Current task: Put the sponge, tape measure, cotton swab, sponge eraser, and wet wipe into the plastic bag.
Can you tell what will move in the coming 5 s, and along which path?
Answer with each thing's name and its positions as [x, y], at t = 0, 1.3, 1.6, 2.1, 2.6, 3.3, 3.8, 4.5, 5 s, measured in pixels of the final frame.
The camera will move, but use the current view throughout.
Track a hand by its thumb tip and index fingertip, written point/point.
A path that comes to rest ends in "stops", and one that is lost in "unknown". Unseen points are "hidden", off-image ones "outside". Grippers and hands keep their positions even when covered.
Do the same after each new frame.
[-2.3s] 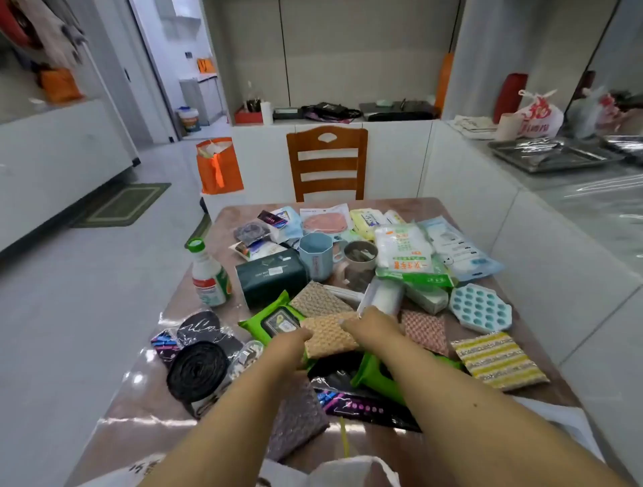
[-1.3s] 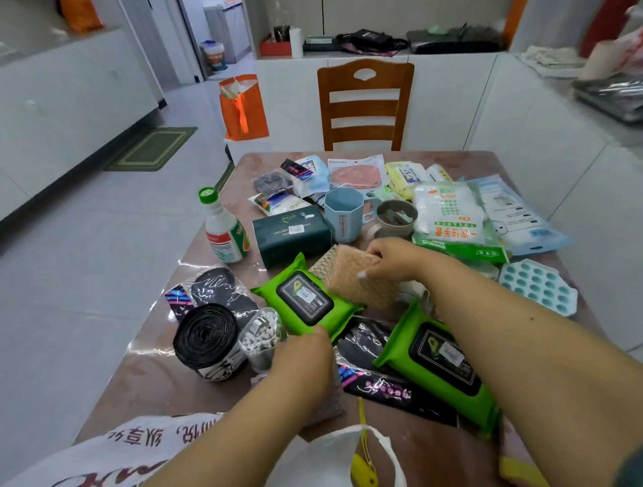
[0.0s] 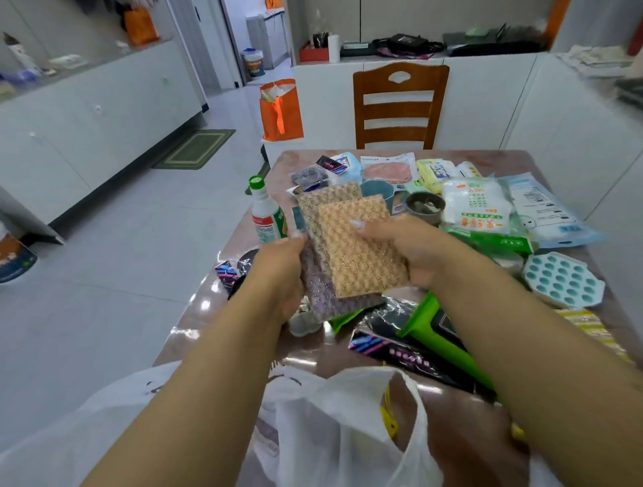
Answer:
tan woven sponge: [363, 247] outside stops
gray-brown woven sponge: [323, 206] outside stops
purple-gray woven sponge: [327, 291] outside stops
white plastic shopping bag: [311, 432] outside outside outside [291, 461] stops
yellow tape measure: [389, 420] hidden hidden [281, 425] [283, 379] stops
clear cotton swab container: [304, 318] [304, 318] [304, 318] [304, 318] [304, 318] [298, 312] [316, 311] [216, 415] [220, 429]
pink jar with yellow lid: [532, 419] [532, 419] [532, 419] [532, 419] [532, 419] [532, 419] [532, 419] [532, 419] [491, 392]
left hand: [303, 240]/[313, 241] [245, 384]/[248, 382] [245, 381]/[244, 380] [247, 353]/[245, 362] [297, 307]/[288, 274] [246, 312]/[243, 297] [247, 303]/[243, 292] [214, 292]/[218, 293] [294, 290]/[295, 288]
right hand: [348, 231]/[349, 238] [350, 402]/[375, 390] [352, 416]/[373, 401] [240, 451]/[233, 403] [401, 336]/[406, 349] [303, 328]/[309, 310] [307, 321]/[331, 301] [203, 403]/[251, 387] [488, 338]/[497, 343]

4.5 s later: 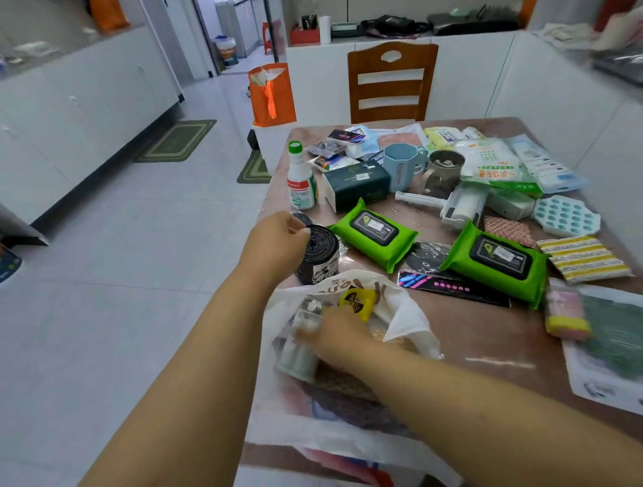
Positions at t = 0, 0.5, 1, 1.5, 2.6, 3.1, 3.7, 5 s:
white plastic shopping bag: [337, 392] [337, 392] [337, 392] [354, 379] [413, 326] [413, 326] [369, 382] [319, 377]
clear cotton swab container: [302, 339] [340, 339] stops
pink jar with yellow lid: [566, 311] [541, 292] [510, 268] [358, 333] stops
green wet wipe pack: [374, 233] [374, 233] [374, 233] [374, 233] [376, 228] [404, 197] [418, 250] [280, 343]
green wet wipe pack: [496, 263] [496, 263] [496, 263] [496, 263] [492, 264] [517, 221] [457, 207] [249, 370]
left hand: [304, 225]/[303, 229] [378, 214]/[376, 216] [368, 266]/[364, 249] [300, 257]/[293, 267] [387, 227]/[365, 246] [407, 196]/[394, 201] [362, 290]/[322, 266] [252, 256]/[262, 243]
right hand: [294, 328]/[323, 319] [531, 246]/[536, 251] [505, 250]/[510, 251] [380, 309]/[395, 310] [480, 275]/[507, 244] [497, 218]/[504, 215] [447, 182]/[437, 192] [358, 290]/[361, 280]

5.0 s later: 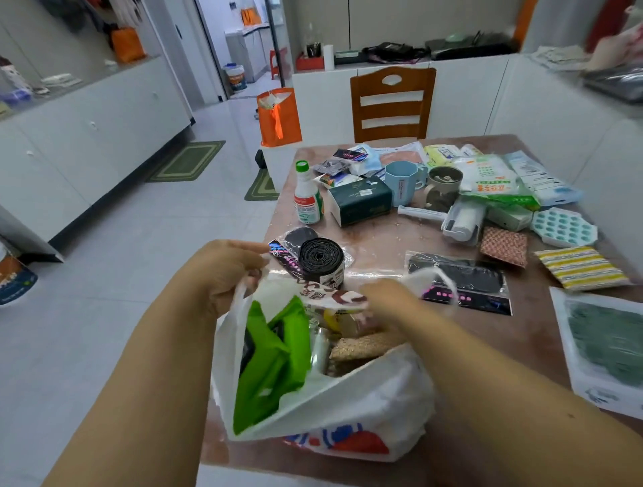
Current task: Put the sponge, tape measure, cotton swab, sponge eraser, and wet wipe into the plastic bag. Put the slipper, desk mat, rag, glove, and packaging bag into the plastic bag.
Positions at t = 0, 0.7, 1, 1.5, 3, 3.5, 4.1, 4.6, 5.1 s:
white plastic shopping bag: [327, 387] [359, 359] [364, 369] [385, 363] stops
green wet wipe pack: [289, 346] [289, 346] [335, 327] [336, 292] stops
green wet wipe pack: [261, 372] [261, 372] [309, 346] [305, 294] stops
packaged black eye mask: [460, 281] [460, 281] [460, 281] [460, 281] [536, 227] [520, 266] [494, 270] [471, 274] hidden
green mat in white packet: [606, 343] [606, 343] [606, 343] [606, 343] [621, 338] [623, 340] [518, 247] [506, 245] [476, 231]
yellow striped sponge: [583, 269] [583, 269] [583, 269] [583, 269] [583, 269] [583, 269] [569, 263] [556, 217] [446, 242]
left hand: [264, 265]/[273, 253] [310, 235]/[308, 217] [335, 306]/[324, 294] [411, 205]/[398, 221] [507, 230]/[513, 232] [488, 261]/[492, 265] [484, 254]/[482, 254] [480, 242]/[474, 250] [450, 231]/[450, 234]
right hand: [363, 298]/[365, 289] [400, 317]/[401, 280] [420, 347]/[456, 346] [416, 197]/[417, 211] [610, 310]/outside [618, 330]/outside [584, 233]/[591, 239] [579, 197]/[567, 198] [493, 241]/[514, 240]

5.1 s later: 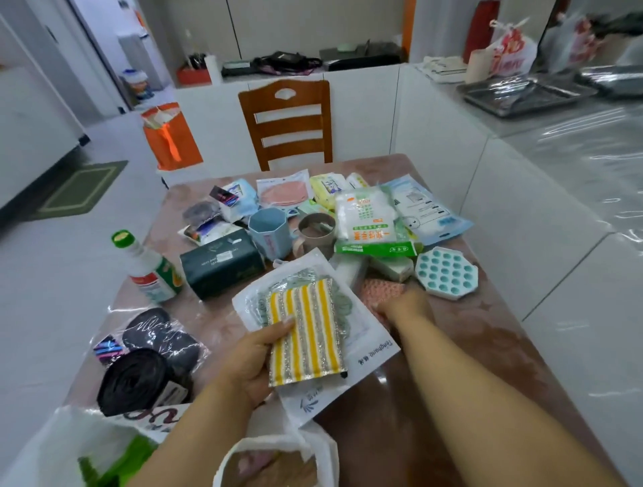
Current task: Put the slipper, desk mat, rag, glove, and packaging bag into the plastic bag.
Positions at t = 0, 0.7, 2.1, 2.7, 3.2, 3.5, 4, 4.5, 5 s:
green mat in white packet: [320, 336] [331, 333] [304, 355] hidden hidden hidden hidden hidden hidden
yellow striped sponge: [304, 332] [289, 330] [289, 322] hidden hidden hidden hidden hidden hidden
red woven sponge: [381, 296] [323, 305] [304, 317] hidden hidden hidden hidden hidden hidden
green and white disposable glove pack: [370, 221] [370, 221] [342, 290] [338, 315] [348, 303] [344, 303] [345, 299] [350, 300] [350, 295]
light blue printed packet: [424, 211] [424, 211] [424, 211] [424, 211] [418, 203] [411, 206] [418, 202] [416, 204] [410, 167]
left hand: [299, 329]/[307, 322] [318, 311]/[319, 302] [287, 284]/[318, 300] [324, 308]/[326, 299] [334, 294]/[337, 289] [333, 288]/[333, 285] [332, 288]/[332, 283] [339, 290]/[337, 287] [339, 285]/[333, 284]
right hand: [372, 305]/[397, 296] [389, 230]/[403, 240] [355, 261]/[355, 259] [406, 209]/[414, 216] [424, 231]/[433, 228] [425, 200]/[437, 197] [430, 224]/[427, 227] [423, 217]/[449, 212] [434, 126]/[435, 145]

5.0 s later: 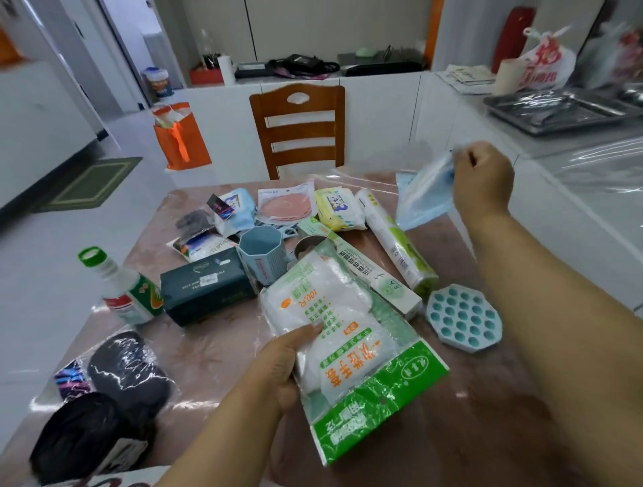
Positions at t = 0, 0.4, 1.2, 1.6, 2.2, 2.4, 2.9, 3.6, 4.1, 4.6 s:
white plastic shopping bag: [131, 479] [131, 479] [131, 479] [131, 479] [131, 479] [131, 479] outside outside outside [213, 472]
green and white disposable glove pack: [347, 341] [363, 406] hidden hidden hidden hidden hidden hidden hidden hidden
light blue printed packet: [427, 191] [336, 280] [352, 315] [254, 286] [179, 433] [188, 461] [262, 357] outside [224, 482] outside
left hand: [332, 334]/[328, 326] [273, 299]/[325, 301] [333, 328]/[332, 311] [106, 313]/[159, 305] outside outside outside outside outside outside
right hand: [460, 147]/[460, 169] [406, 272]/[406, 292] [341, 307]/[331, 301] [161, 332]/[188, 300] outside outside outside/[203, 447] outside outside [37, 380]/[66, 395]

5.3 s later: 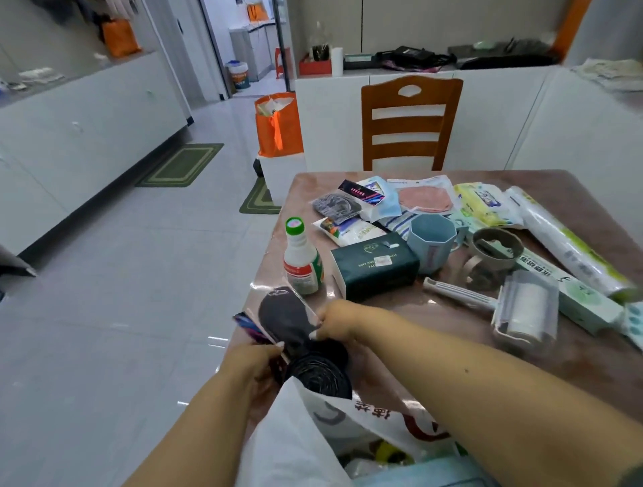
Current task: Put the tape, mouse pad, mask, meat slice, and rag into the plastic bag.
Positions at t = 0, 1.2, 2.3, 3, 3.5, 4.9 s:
packaged black eye mask: [283, 323] [434, 204] [408, 199] [408, 191] [407, 203] [387, 173]
packaged black eye mask: [345, 202] [345, 202] [407, 216] [383, 222] [388, 242] hidden
pink round mat in white packet: [423, 197] [423, 197] [423, 197] [423, 197] [416, 185] [380, 241]
left hand: [284, 351]/[285, 345] [368, 240]/[367, 234] [362, 225]/[381, 229] [363, 213]/[365, 218] [354, 222]/[368, 224] [380, 231]/[384, 229]
right hand: [311, 336]/[318, 332] [419, 159]/[415, 168] [416, 198]/[415, 203] [442, 162]/[436, 170] [421, 192]/[419, 197] [436, 195]/[439, 198]

